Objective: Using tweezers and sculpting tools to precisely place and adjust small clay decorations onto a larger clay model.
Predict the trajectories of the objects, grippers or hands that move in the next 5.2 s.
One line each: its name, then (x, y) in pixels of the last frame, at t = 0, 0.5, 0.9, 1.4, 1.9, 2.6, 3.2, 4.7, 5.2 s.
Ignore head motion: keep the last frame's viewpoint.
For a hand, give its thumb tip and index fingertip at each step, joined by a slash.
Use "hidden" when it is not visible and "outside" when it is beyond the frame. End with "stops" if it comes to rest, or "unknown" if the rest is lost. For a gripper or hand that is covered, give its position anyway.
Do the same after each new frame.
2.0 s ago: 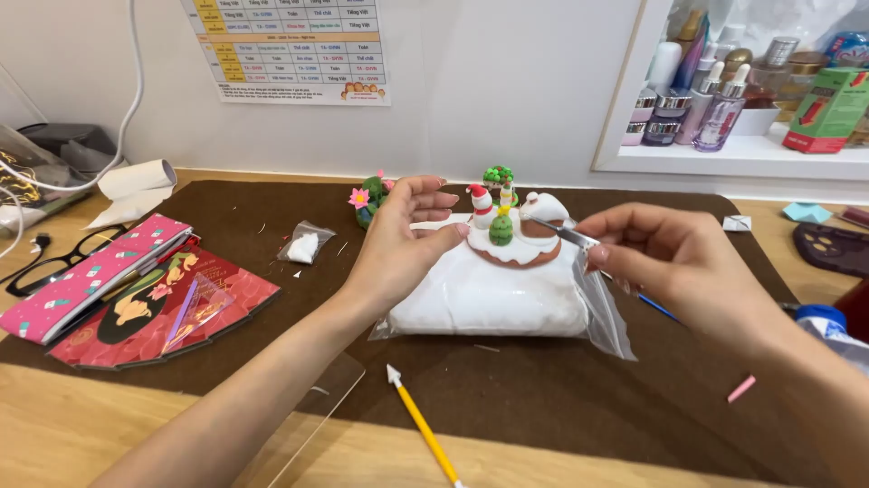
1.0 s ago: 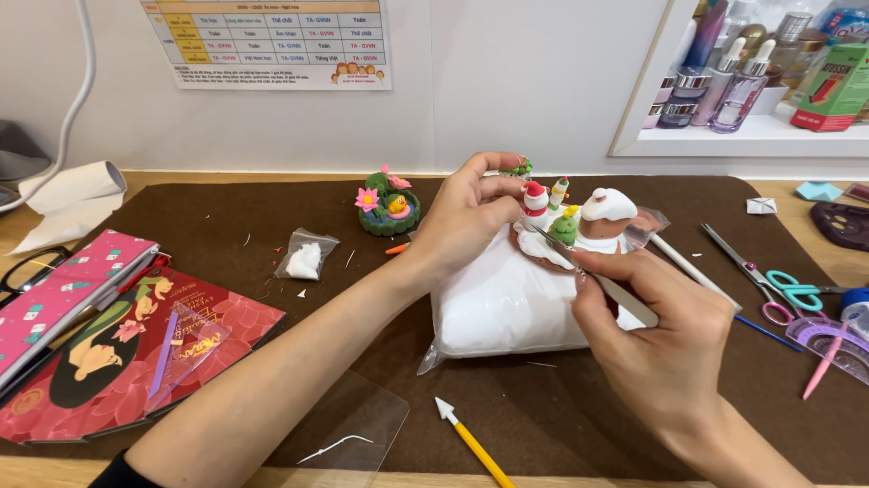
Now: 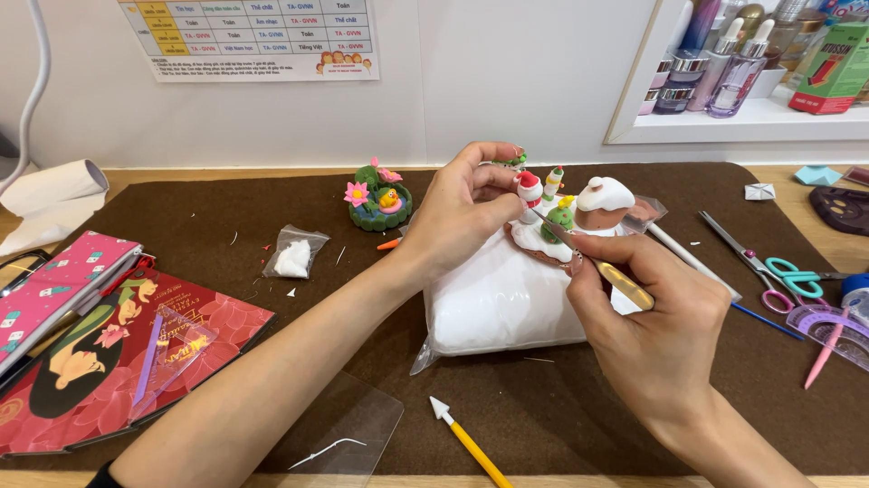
metal tweezers: (592, 258) (591, 258) (592, 261) (590, 264) (591, 278) (602, 254) (578, 262) stops
right hand: (590, 254)/(573, 240) (588, 257)/(574, 244) (586, 257)/(577, 246) (587, 259)/(574, 249) (593, 275)/(584, 252) (579, 249)/(590, 229) (577, 255)/(567, 258) (582, 256)/(568, 260) (581, 263)/(569, 263)

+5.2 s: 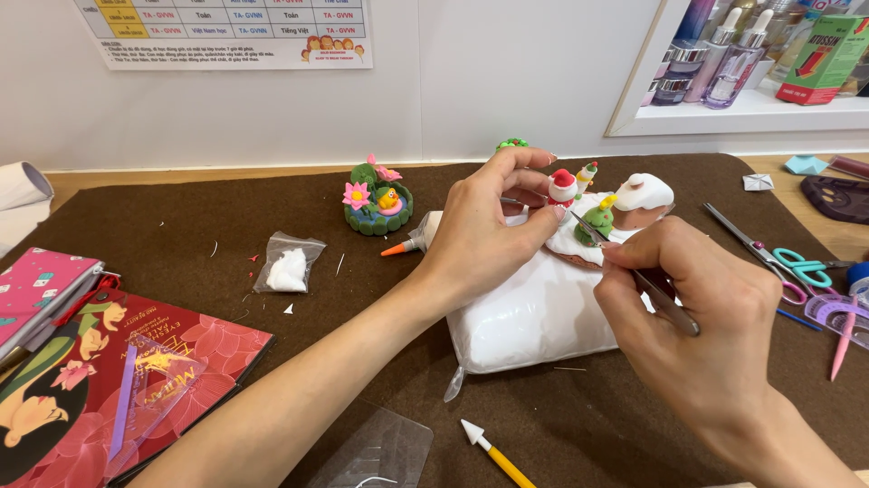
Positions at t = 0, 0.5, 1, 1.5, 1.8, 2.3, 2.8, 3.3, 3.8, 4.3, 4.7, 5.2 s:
metal tweezers: (633, 270) (627, 274) (665, 346) (699, 367) (685, 338) (618, 283) (613, 280) (614, 282) (613, 283) (638, 298) (725, 326) (734, 331)
left hand: (557, 209)/(556, 167) (555, 209)/(552, 166) (566, 250)/(569, 219) (596, 234)/(594, 239) (549, 198)/(548, 208) (552, 197)/(538, 181) (557, 210)/(550, 176) (558, 211)/(550, 177) (557, 214)/(549, 178) (560, 213)/(550, 176) (580, 210)/(560, 167) (571, 211)/(555, 143)
right hand: (630, 267)/(620, 269) (622, 262)/(618, 278) (649, 312)/(636, 322) (646, 332)/(671, 350) (653, 301)/(659, 315) (608, 266)/(612, 287) (600, 269)/(604, 281) (601, 269)/(606, 285) (597, 267)/(606, 289) (614, 274)/(617, 284) (689, 302)/(703, 313) (711, 295)/(717, 324)

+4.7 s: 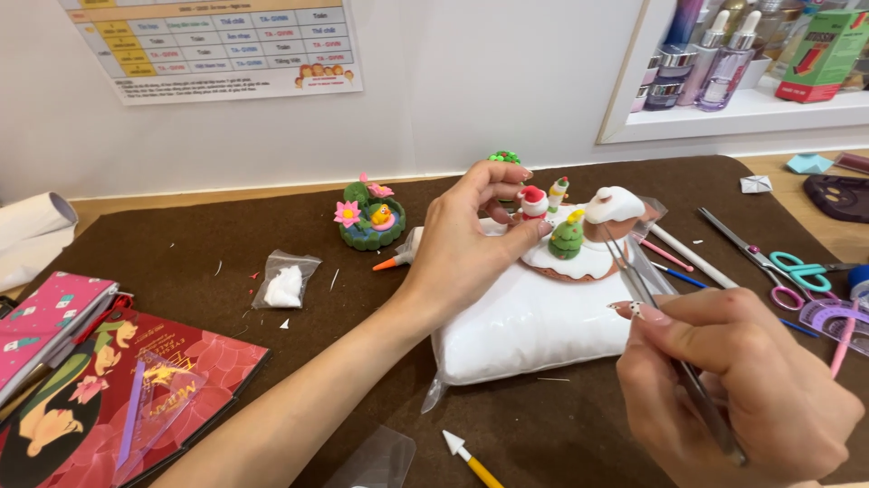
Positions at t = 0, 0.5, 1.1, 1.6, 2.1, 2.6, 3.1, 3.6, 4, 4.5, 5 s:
metal tweezers: (669, 342) (676, 347) (675, 347) (868, 289) (760, 258) (816, 431) outside outside outside outside outside
left hand: (547, 225)/(528, 184) (540, 227)/(524, 160) (543, 219)/(528, 158) (424, 262)/(417, 221) outside outside outside outside outside outside outside
right hand: (637, 317)/(648, 329) (656, 311)/(660, 340) (656, 310)/(658, 341) (843, 262)/(860, 250) (756, 312)/(739, 317) (841, 463)/(799, 442) outside outside outside outside outside

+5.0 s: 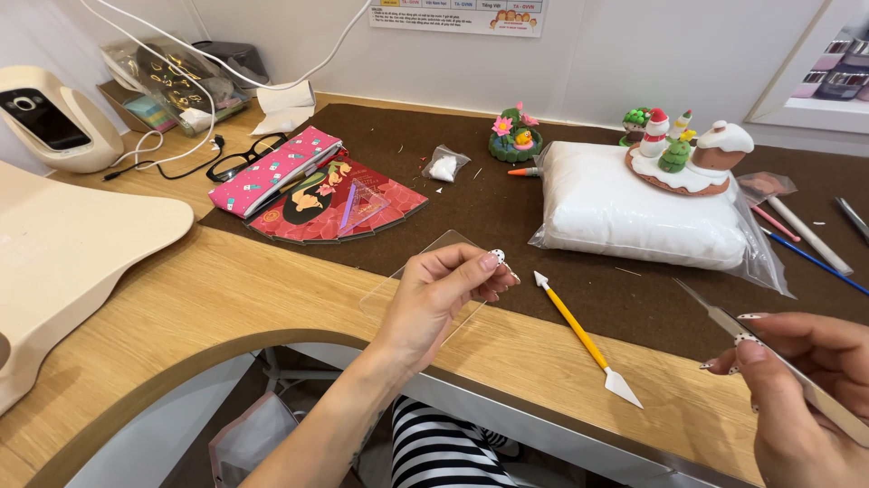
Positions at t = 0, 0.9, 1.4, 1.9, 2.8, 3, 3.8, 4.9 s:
metal tweezers: (769, 355) (661, 349) (607, 347) (548, 338) (546, 310) (506, 266) hidden (499, 250)
left hand: (494, 260)/(504, 270) (469, 307)/(448, 268) (478, 333)/(454, 293) (480, 328)/(447, 279) (515, 347)/(474, 290) (517, 336)/(472, 283) (538, 352)/(480, 289) (513, 335)/(474, 288)
right hand: (750, 337)/(762, 323) (639, 333)/(644, 314) (584, 336)/(585, 317) (532, 335)/(525, 319) (529, 312)/(517, 292) (497, 261)/(485, 233) (486, 254)/(476, 260) (498, 237)/(485, 225)

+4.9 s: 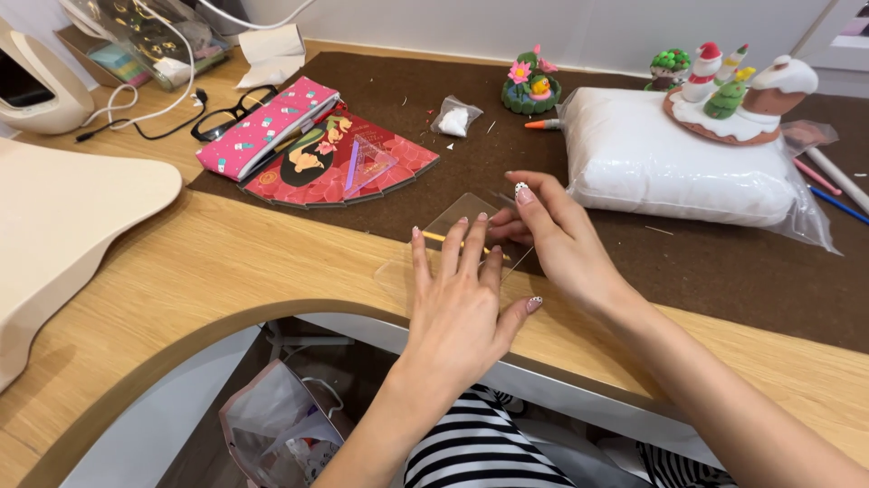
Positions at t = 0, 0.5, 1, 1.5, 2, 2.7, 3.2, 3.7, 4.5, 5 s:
metal tweezers: (521, 207) (526, 208) (565, 218) (549, 268) (518, 290) (521, 292) (519, 291) (517, 292) (581, 257) outside
left hand: (538, 299)/(493, 250) (544, 300)/(496, 246) (520, 268)/(474, 224) (506, 275)/(479, 237) (497, 279)/(481, 242) (487, 279)/(480, 244) (486, 278)/(480, 245) (487, 279)/(481, 245) (489, 251)/(490, 242) (526, 201)/(521, 194)
right hand: (522, 193)/(505, 181) (535, 187)/(517, 179) (553, 198)/(541, 204) (550, 282)/(548, 267) (517, 296)/(527, 297) (522, 302)/(532, 300) (519, 299)/(528, 296) (520, 296)/(522, 293) (586, 268)/(584, 275) outside

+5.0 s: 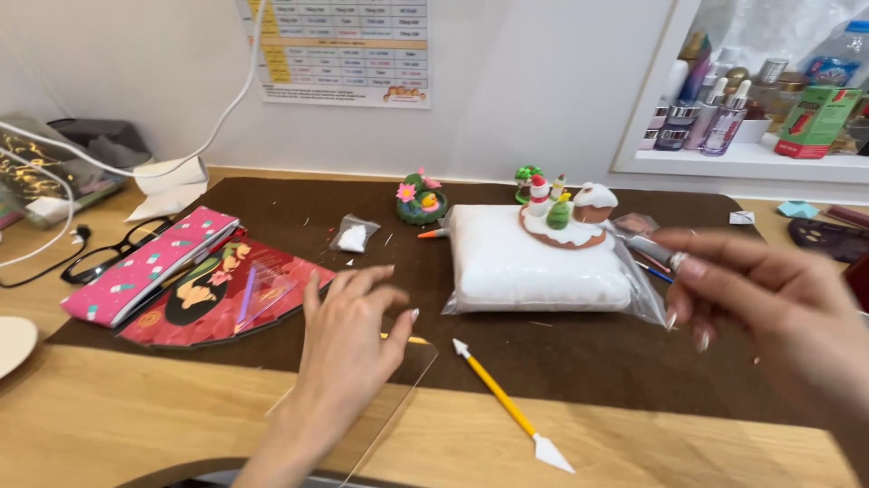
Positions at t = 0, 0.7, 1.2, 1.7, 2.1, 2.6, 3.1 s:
metal tweezers: (668, 258) (664, 150) (623, 181) (616, 181) (615, 180) (614, 179) (621, 178)
left hand: (410, 317)/(406, 310) (475, 254)/(493, 197) (524, 193)/(536, 183) (537, 199)/(549, 188) stops
right hand: (688, 270)/(654, 242) (666, 150)/(641, 144) (617, 178)/(602, 178) (611, 175)/(598, 180) (610, 176)/(600, 179) (608, 175)/(597, 179) (614, 170)/(603, 179)

